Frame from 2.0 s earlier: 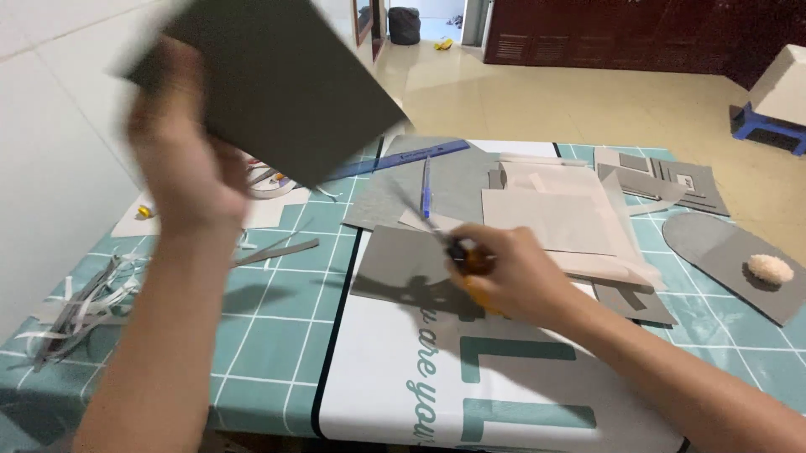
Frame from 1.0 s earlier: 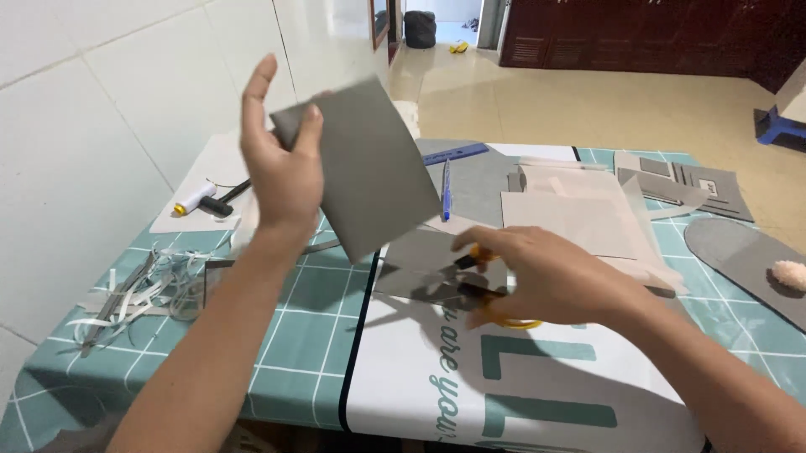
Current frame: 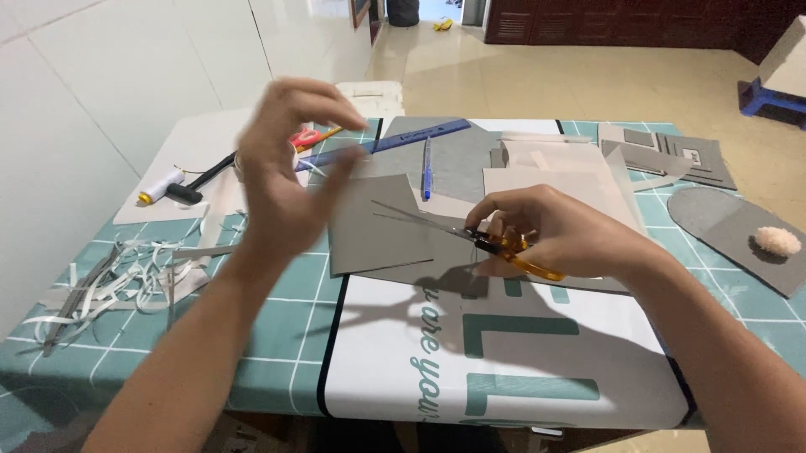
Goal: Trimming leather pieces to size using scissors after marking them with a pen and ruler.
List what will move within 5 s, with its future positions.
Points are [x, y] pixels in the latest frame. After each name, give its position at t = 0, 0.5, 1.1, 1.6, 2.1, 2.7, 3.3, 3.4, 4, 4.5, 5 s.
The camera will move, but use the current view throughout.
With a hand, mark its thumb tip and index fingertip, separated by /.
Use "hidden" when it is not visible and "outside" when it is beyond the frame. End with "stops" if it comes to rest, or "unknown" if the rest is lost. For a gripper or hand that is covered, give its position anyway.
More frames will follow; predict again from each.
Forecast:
grey rectangular leather piece: [378, 224] [378, 224] [378, 224] [378, 224] [390, 213] [448, 182] [457, 177] [456, 178] [437, 149] [448, 156] [436, 178]
orange-handled scissors: [476, 238] [479, 250] [487, 208] [488, 184] [494, 177] [524, 161] [545, 140] [544, 140] [569, 135] [565, 142] [583, 136]
left hand: [363, 145]/[360, 127] [464, 240]/[458, 247] [272, 112]/[272, 126] [356, 207]/[323, 161] [383, 201]/[343, 158] [442, 240]/[444, 235] [453, 265]/[461, 255] [451, 266]/[460, 257] [458, 241]/[460, 223] [339, 104]/[396, 126] [420, 195]/[406, 168]
right hand: [478, 275]/[465, 241] [462, 277]/[459, 251] [479, 229]/[472, 205] [480, 207]/[486, 175] [476, 190]/[486, 172] [484, 187]/[501, 155] [504, 174]/[520, 138] [503, 173]/[518, 138] [549, 131]/[529, 125] [501, 177]/[508, 133] [522, 146]/[540, 121]

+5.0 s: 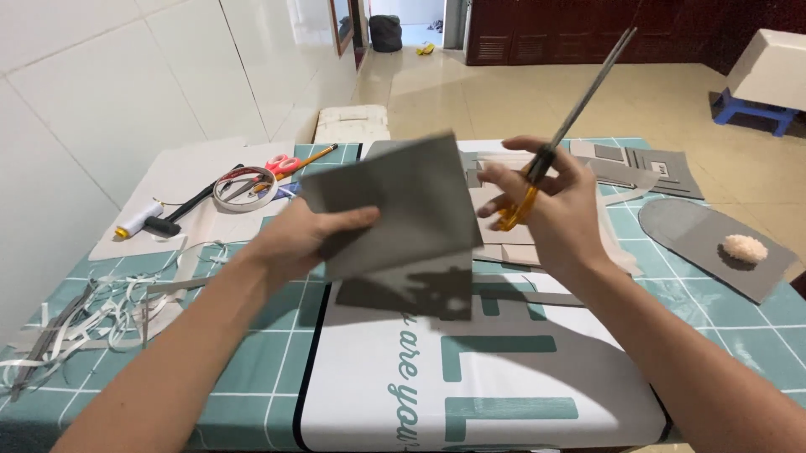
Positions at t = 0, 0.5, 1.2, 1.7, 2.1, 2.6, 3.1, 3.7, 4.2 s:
grey rectangular leather piece: [393, 206] [363, 172] [361, 175] [360, 174] [361, 175] [359, 173] [367, 178] [375, 187] [374, 186]
orange-handled scissors: [544, 157] [467, 214] [468, 210] [468, 211] [468, 214] [466, 210] [469, 212] [475, 219] [472, 218]
left hand: [391, 219]/[380, 192] [368, 189]/[361, 175] [357, 184]/[352, 168] [358, 183]/[349, 167] [363, 184]/[350, 170] [360, 181]/[345, 168] [370, 188]/[353, 169] [374, 197]/[361, 173] [372, 193]/[361, 172]
right hand: [487, 168]/[504, 144] [433, 230]/[434, 231] [441, 229]/[435, 214] [440, 228]/[435, 213] [440, 228]/[434, 215] [442, 232]/[437, 216] [443, 225]/[437, 220] [447, 230]/[440, 217] [450, 231]/[444, 214]

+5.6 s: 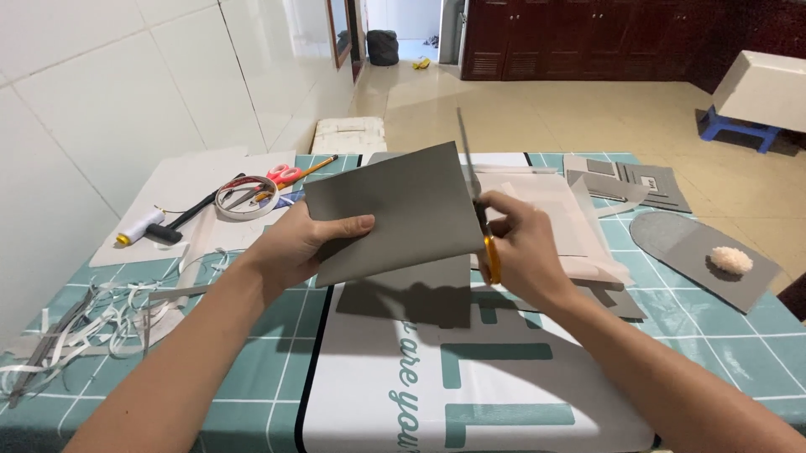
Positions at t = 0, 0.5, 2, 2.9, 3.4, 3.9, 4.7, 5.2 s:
grey rectangular leather piece: [393, 214] [394, 258] [372, 209] [383, 225] [360, 197] [328, 161] [369, 199] [383, 209]
orange-handled scissors: [479, 211] [485, 193] [476, 217] [471, 219] [465, 224] [440, 253] [450, 242] [464, 242]
left hand: [390, 221]/[377, 202] [379, 247]/[367, 239] [384, 229]/[381, 213] [400, 214]/[378, 205] [380, 201]/[367, 191] [347, 179]/[341, 195] [390, 200]/[369, 200] [403, 204]/[388, 209]
right hand: [460, 226]/[455, 219] [458, 207]/[465, 178] [452, 255]/[441, 224] [442, 248]/[435, 225] [443, 243]/[435, 234] [423, 278]/[414, 273] [428, 268]/[424, 259] [429, 264]/[421, 250]

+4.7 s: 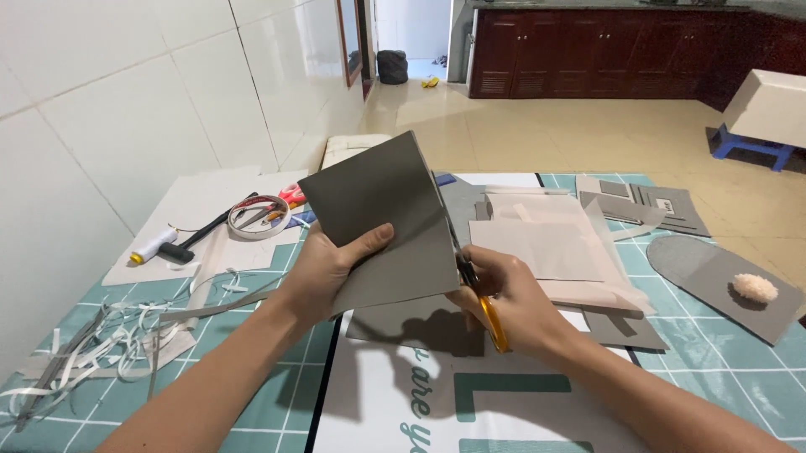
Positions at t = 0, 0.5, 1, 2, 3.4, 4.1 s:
grey rectangular leather piece: [383, 223] [398, 233] [376, 207] [434, 260] [374, 225] [382, 234]
orange-handled scissors: [465, 267] [479, 268] [495, 235] [513, 222] [460, 278] [469, 276]
left hand: [405, 224]/[383, 223] [418, 229]/[403, 233] [385, 220]/[379, 199] [449, 273]/[431, 272] [382, 203]/[375, 203] [402, 224]/[390, 211]
right hand: [442, 293]/[437, 283] [444, 290]/[435, 275] [474, 237]/[466, 255] [464, 243]/[470, 222] [429, 302]/[424, 297] [437, 292]/[429, 284]

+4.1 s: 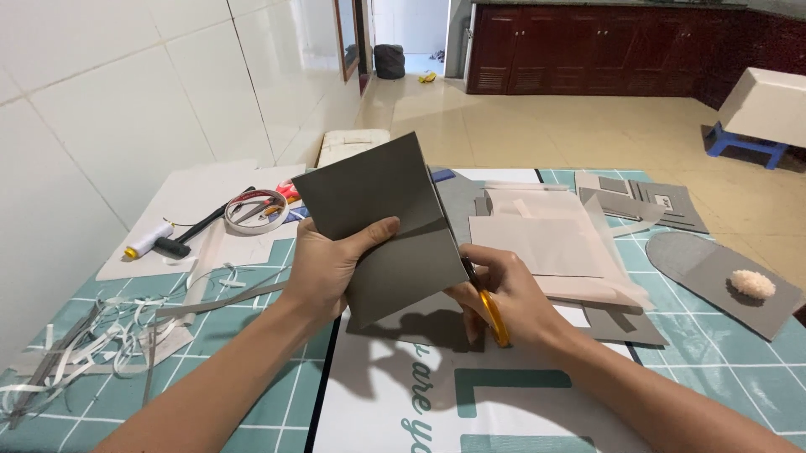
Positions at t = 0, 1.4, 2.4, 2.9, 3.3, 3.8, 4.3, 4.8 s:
grey rectangular leather piece: [382, 228] [386, 232] [396, 244] [394, 244] [409, 258] [406, 256] [414, 265] [416, 268]
orange-handled scissors: [470, 271] [468, 271] [470, 267] [469, 264] [476, 259] [475, 257] [480, 248] [481, 247]
left hand: [402, 218]/[390, 205] [403, 209]/[390, 216] [420, 225]/[401, 233] [418, 223]/[404, 230] [429, 232]/[418, 242] [426, 229]/[415, 241] [434, 237]/[425, 253] [440, 241]/[427, 258]
right hand: [438, 287]/[430, 279] [440, 291]/[432, 286] [450, 293]/[443, 285] [449, 287]/[444, 283] [438, 264]/[439, 273] [442, 266]/[443, 266] [445, 253]/[449, 265] [441, 254]/[443, 254]

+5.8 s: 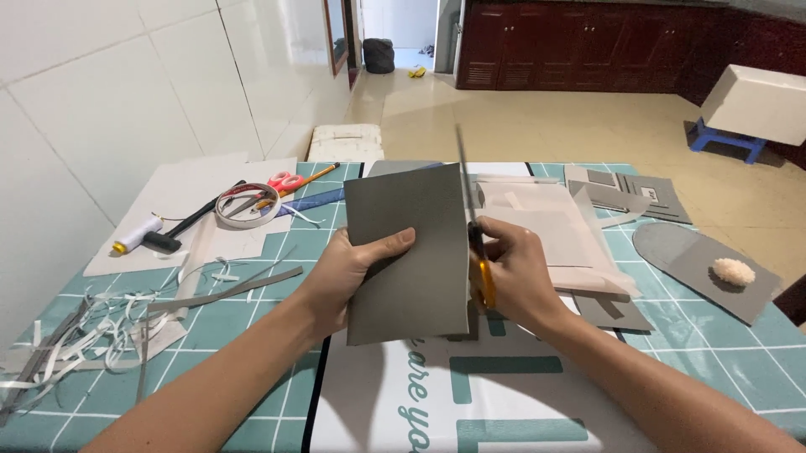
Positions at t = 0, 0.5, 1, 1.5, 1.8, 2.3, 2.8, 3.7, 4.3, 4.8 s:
grey rectangular leather piece: [407, 254] [411, 257] [416, 259] [403, 229] [424, 233] [395, 217] [361, 193] [362, 198] [369, 205] [376, 211]
orange-handled scissors: [475, 232] [476, 233] [476, 232] [497, 207] [501, 204] [510, 200] [460, 255] [461, 259] stops
left hand: [429, 228]/[413, 236] [436, 234]/[418, 241] [435, 233]/[419, 242] [390, 237]/[418, 206] [357, 236]/[341, 142] [414, 216]/[389, 225] [384, 196]/[377, 202] [388, 203]/[367, 204] [401, 202]/[370, 202] [403, 204]/[373, 210]
right hand: [448, 249]/[454, 260] [440, 242]/[445, 258] [438, 246]/[447, 251] [480, 190]/[458, 222] [466, 226]/[472, 232] [478, 205]/[466, 199] [431, 267]/[441, 281] [430, 274]/[439, 276] stops

